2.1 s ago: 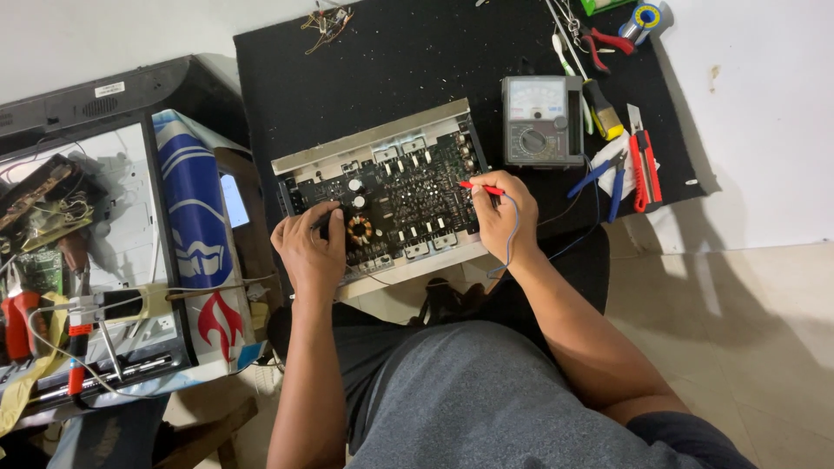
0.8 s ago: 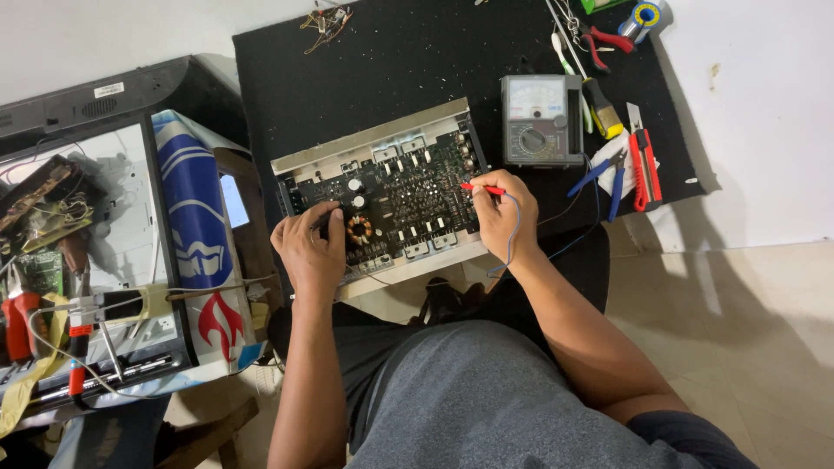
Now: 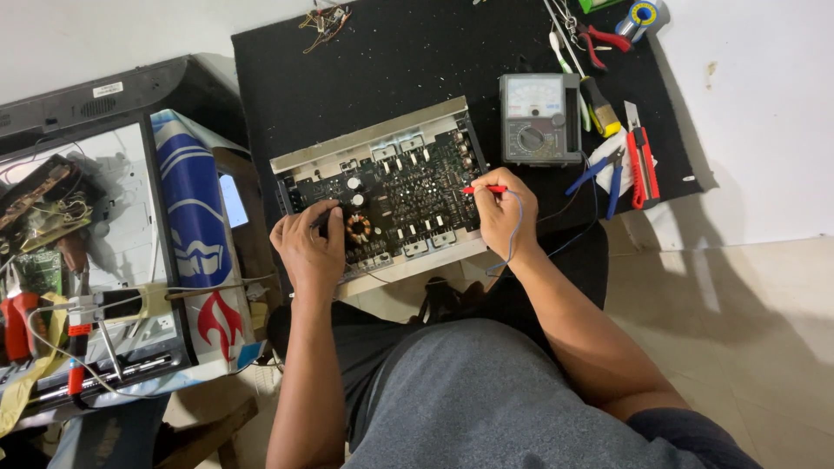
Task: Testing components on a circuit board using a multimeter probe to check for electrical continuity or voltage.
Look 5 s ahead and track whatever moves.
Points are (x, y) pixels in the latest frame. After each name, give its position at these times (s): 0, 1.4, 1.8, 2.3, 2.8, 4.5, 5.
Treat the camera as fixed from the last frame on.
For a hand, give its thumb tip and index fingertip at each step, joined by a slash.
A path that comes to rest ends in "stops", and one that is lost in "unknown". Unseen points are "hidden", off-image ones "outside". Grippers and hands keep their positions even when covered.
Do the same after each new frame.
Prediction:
black multimeter probe: (321, 218) (321, 218) (322, 218) (322, 219) (322, 218) (304, 241) (304, 244)
left hand: (337, 209)/(337, 206) (337, 210)/(337, 207) (337, 211)/(337, 206) (338, 210)/(338, 207) (339, 210)/(337, 207) (308, 235)/(318, 231) (306, 240)/(318, 239)

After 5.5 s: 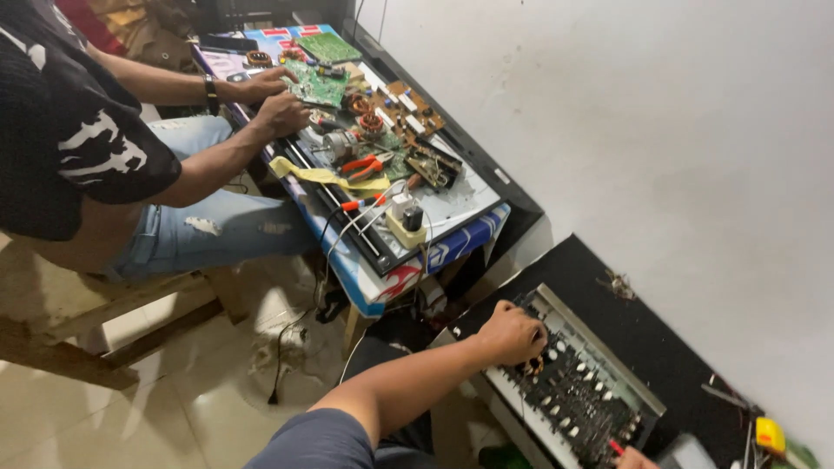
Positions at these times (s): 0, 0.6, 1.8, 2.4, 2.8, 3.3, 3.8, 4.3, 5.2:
red multimeter probe: hidden outside (638, 462) stops
black multimeter probe: (530, 341) (527, 343) (536, 338) (540, 338) (538, 337) (538, 333) (538, 338) (534, 334) (545, 322)
left hand: (541, 341)/(537, 339) (533, 353)/(535, 347) (543, 347)/(548, 343) (546, 347)/(551, 343) (546, 345)/(549, 342) (544, 341)/(549, 339) (548, 344)/(550, 343) (546, 342)/(549, 340) (561, 323)/(560, 326)

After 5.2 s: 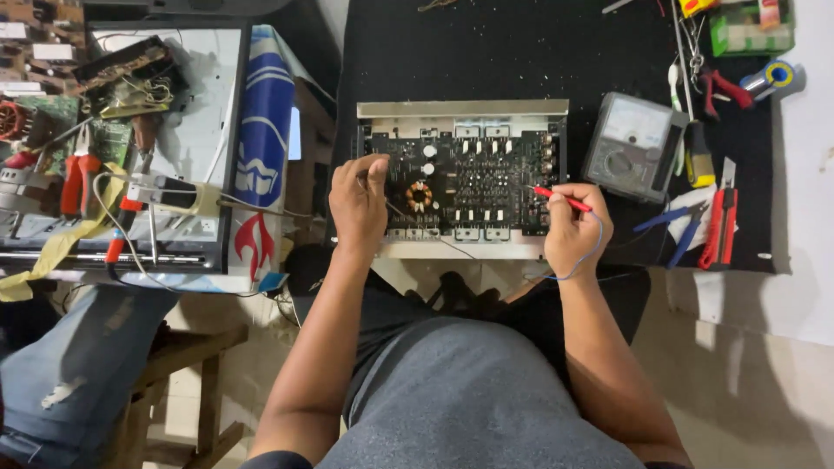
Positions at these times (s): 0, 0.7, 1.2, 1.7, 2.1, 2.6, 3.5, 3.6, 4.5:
left hand: (377, 162)/(387, 157) (384, 169)/(388, 171) (370, 162)/(375, 168) (383, 164)/(379, 169) (391, 172)/(393, 171) (382, 161)/(388, 168) stops

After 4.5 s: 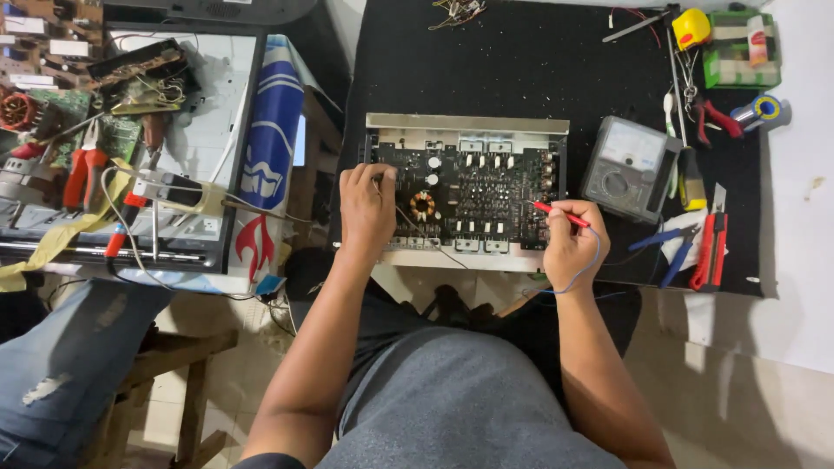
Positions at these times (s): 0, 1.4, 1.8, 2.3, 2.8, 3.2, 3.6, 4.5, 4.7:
red multimeter probe: (562, 215) (538, 220) (537, 220) (537, 220) (535, 224) (526, 225) stops
right hand: (553, 211)/(552, 209) (532, 223)/(530, 219) (529, 224)/(527, 219) (528, 222)/(526, 219) (526, 226)/(523, 223) (522, 227)/(518, 224) stops

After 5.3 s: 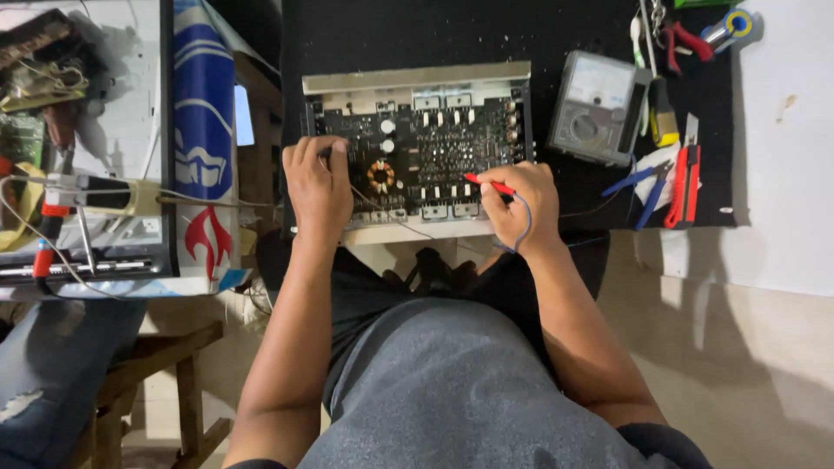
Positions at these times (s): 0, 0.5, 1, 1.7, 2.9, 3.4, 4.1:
red multimeter probe: (490, 184) (488, 182) (487, 179) (485, 176) (489, 172) (519, 168) (512, 175)
right hand: (484, 185)/(480, 182) (482, 185)/(477, 184) (480, 183)/(476, 181) (478, 181)/(473, 175) (479, 176)/(476, 168) (515, 164)/(512, 160) (506, 171)/(501, 169)

